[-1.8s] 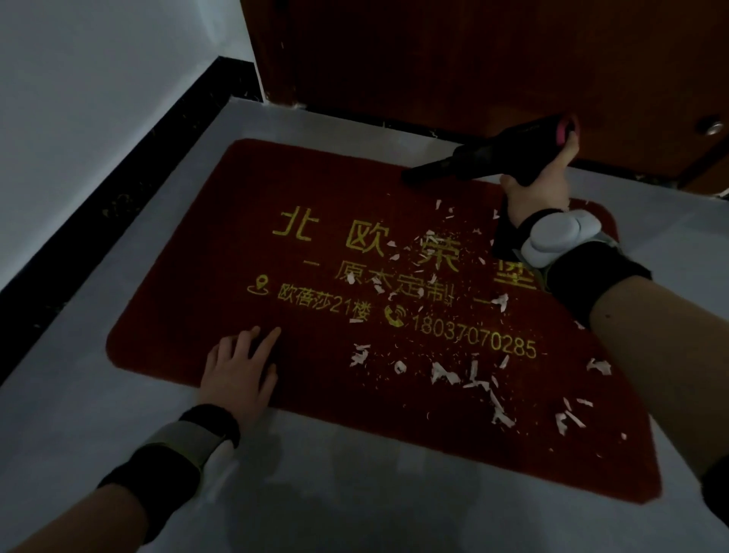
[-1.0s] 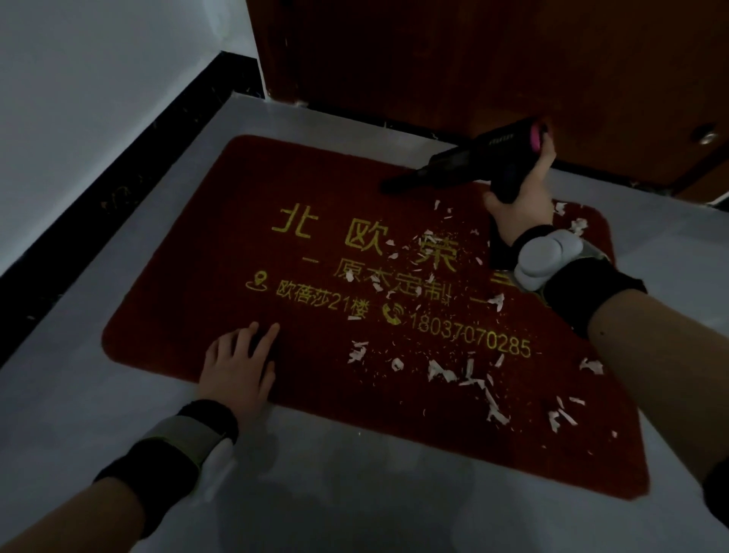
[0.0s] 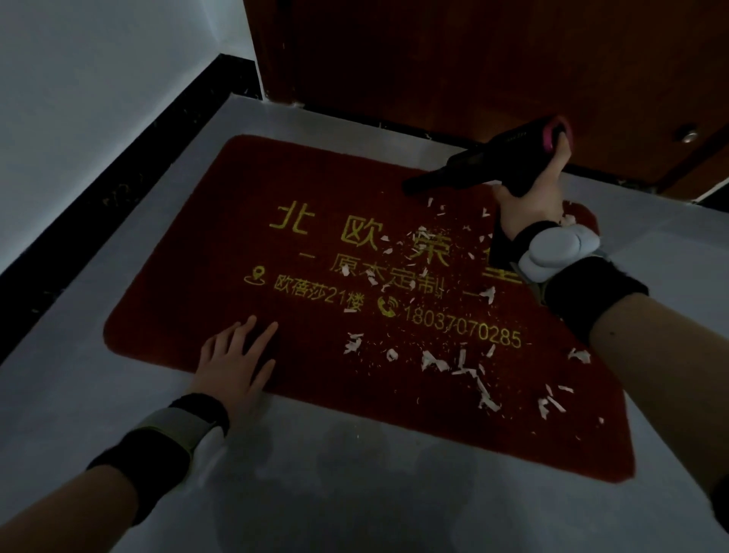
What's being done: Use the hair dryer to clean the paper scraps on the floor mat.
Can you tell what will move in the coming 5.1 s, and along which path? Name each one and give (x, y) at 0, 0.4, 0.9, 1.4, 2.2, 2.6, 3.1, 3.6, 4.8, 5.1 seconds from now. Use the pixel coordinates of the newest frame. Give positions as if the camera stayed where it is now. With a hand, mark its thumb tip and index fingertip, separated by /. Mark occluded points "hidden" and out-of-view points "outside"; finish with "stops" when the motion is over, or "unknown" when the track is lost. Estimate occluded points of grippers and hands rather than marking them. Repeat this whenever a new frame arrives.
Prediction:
black and pink dryer-shaped handheld vacuum: (505, 158) (477, 144) (460, 138) (462, 149) (478, 141) (428, 211) (458, 182) (441, 209) (431, 230) (468, 180)
right hand: (503, 183)/(567, 136) (472, 172)/(532, 125) (466, 172)/(509, 104) (478, 174)/(519, 94) (484, 170)/(528, 96) (453, 234)/(467, 165) (475, 209)/(523, 146) (469, 245)/(485, 169) (469, 252)/(467, 178) (491, 213)/(517, 134)

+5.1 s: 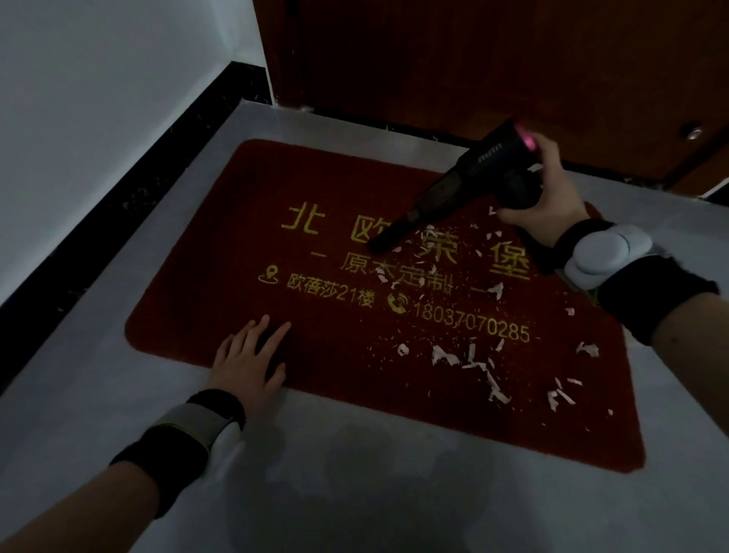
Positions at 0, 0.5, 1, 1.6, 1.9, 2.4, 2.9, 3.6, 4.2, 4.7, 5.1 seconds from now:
black and pink dryer-shaped handheld vacuum: (476, 178) (449, 237) (480, 182) (452, 236) (473, 192) (427, 248) (464, 188) (448, 214) (430, 214) (429, 180) (425, 134)
left hand: (287, 358)/(284, 313) (287, 358)/(286, 313) (288, 358)/(285, 314) (286, 360)/(286, 314) (285, 360)/(284, 314) (286, 360)/(285, 315) (286, 360)/(286, 316) (287, 364)/(283, 319) (288, 363)/(282, 321) (276, 359)/(280, 325) (239, 362)/(256, 334)
right hand: (499, 210)/(524, 132) (495, 262)/(477, 196) (506, 213)/(529, 131) (494, 258)/(478, 187) (502, 222)/(516, 145) (467, 271)/(452, 204) (487, 230)/(515, 148) (474, 243)/(490, 169) (458, 250)/(474, 178) (454, 216)/(481, 143) (443, 172)/(474, 99)

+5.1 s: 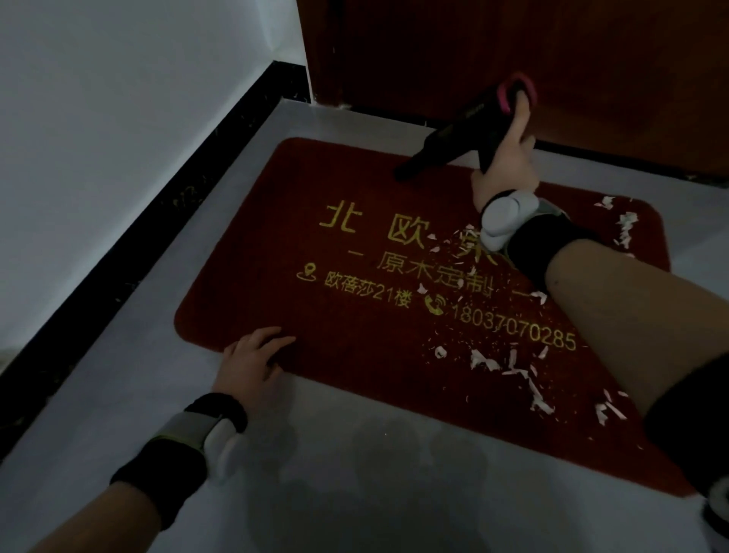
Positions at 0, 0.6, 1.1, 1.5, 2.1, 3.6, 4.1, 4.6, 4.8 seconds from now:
black and pink dryer-shaped handheld vacuum: (470, 131) (426, 160) (372, 249) (386, 236) (490, 185) (517, 243) (561, 185) (511, 251) (507, 243)
left hand: (278, 357)/(294, 330) (265, 363)/(280, 322) (240, 378)/(266, 348) (244, 373)/(263, 350) (248, 378)/(268, 353) (278, 375)/(303, 347) (269, 374)/(292, 352) stops
right hand: (488, 171)/(525, 94) (447, 204)/(470, 124) (402, 287)/(424, 206) (420, 269)/(441, 189) (510, 227)/(555, 156) (558, 279)/(559, 202) (586, 229)/(637, 147) (556, 284)/(550, 209) (549, 277)/(547, 202)

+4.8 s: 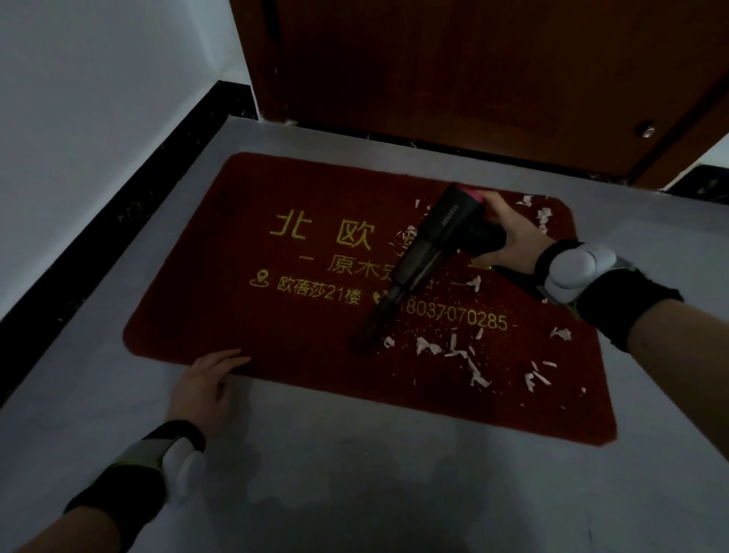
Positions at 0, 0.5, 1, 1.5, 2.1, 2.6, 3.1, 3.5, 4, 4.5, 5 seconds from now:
black and pink dryer-shaped handheld vacuum: (436, 237) (459, 194) (370, 238) (371, 152) (306, 151) (178, 214) (231, 253) (310, 251) (339, 226) (310, 113) (276, 87)
left hand: (223, 380)/(247, 359) (226, 378)/(245, 363) (232, 374)/(247, 366) (221, 369)/(239, 346) (154, 392)/(167, 379) (140, 405)/(150, 389) (137, 419)/(124, 377) (176, 394)/(175, 349) (198, 347)/(203, 309) (253, 307)/(230, 260) (254, 308)/(233, 259)
right hand: (473, 264)/(466, 199) (481, 231)/(505, 161) (407, 263)/(400, 194) (390, 186)/(412, 120) (310, 185)/(345, 136) (219, 244)/(210, 170) (278, 269)/(244, 202) (355, 268)/(317, 197) (372, 248)/(363, 178) (333, 142)/(337, 75) (306, 94)/(291, 56)

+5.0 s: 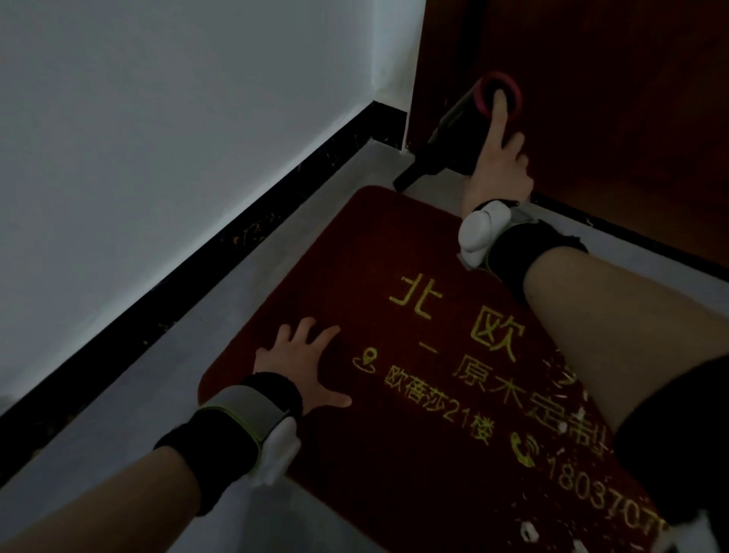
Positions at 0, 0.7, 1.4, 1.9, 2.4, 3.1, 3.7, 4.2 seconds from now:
black and pink dryer-shaped handheld vacuum: (462, 133) (538, 139) (592, 158) (605, 175) (665, 208) outside outside outside
left hand: (351, 399)/(340, 322) (349, 403)/(339, 325) (346, 405)/(338, 325) (346, 402)/(337, 325) (345, 402)/(335, 320) (356, 398)/(355, 335) (424, 440)/(419, 352) (423, 442)/(417, 351)
right hand: (502, 151)/(497, 98) (573, 183)/(587, 84) (626, 203)/(646, 102) (645, 220)/(661, 119) (725, 248)/(717, 160) outside outside outside

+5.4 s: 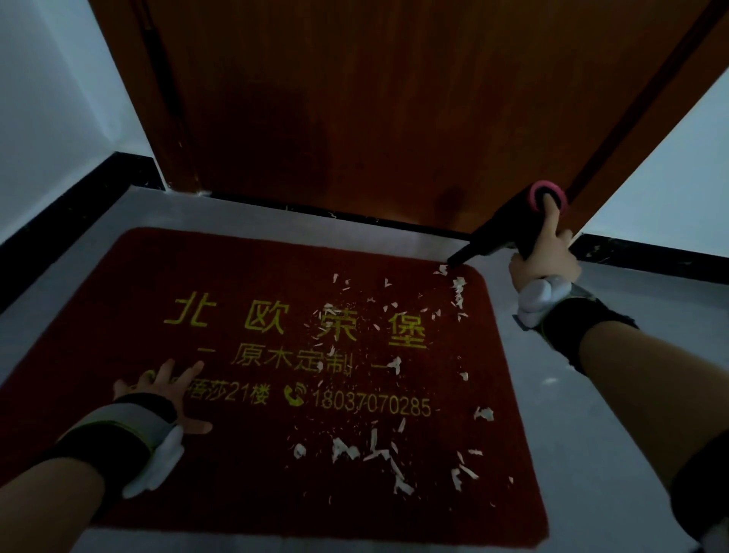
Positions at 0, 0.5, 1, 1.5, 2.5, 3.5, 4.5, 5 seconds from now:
black and pink dryer-shaped handheld vacuum: (515, 223) (539, 228) (507, 238) (424, 243) (520, 259) (437, 231) (399, 226) (360, 252)
left hand: (214, 427)/(200, 357) (214, 426)/(200, 357) (213, 425)/(199, 364) (213, 425)/(198, 366) (214, 424)/(210, 370) (196, 440)/(202, 384) stops
right hand: (529, 260)/(548, 198) (554, 261)/(582, 201) (519, 264)/(557, 219) (433, 266)/(465, 222) (530, 284)/(571, 241) (438, 257)/(481, 214) (409, 257)/(440, 200) (390, 276)/(399, 202)

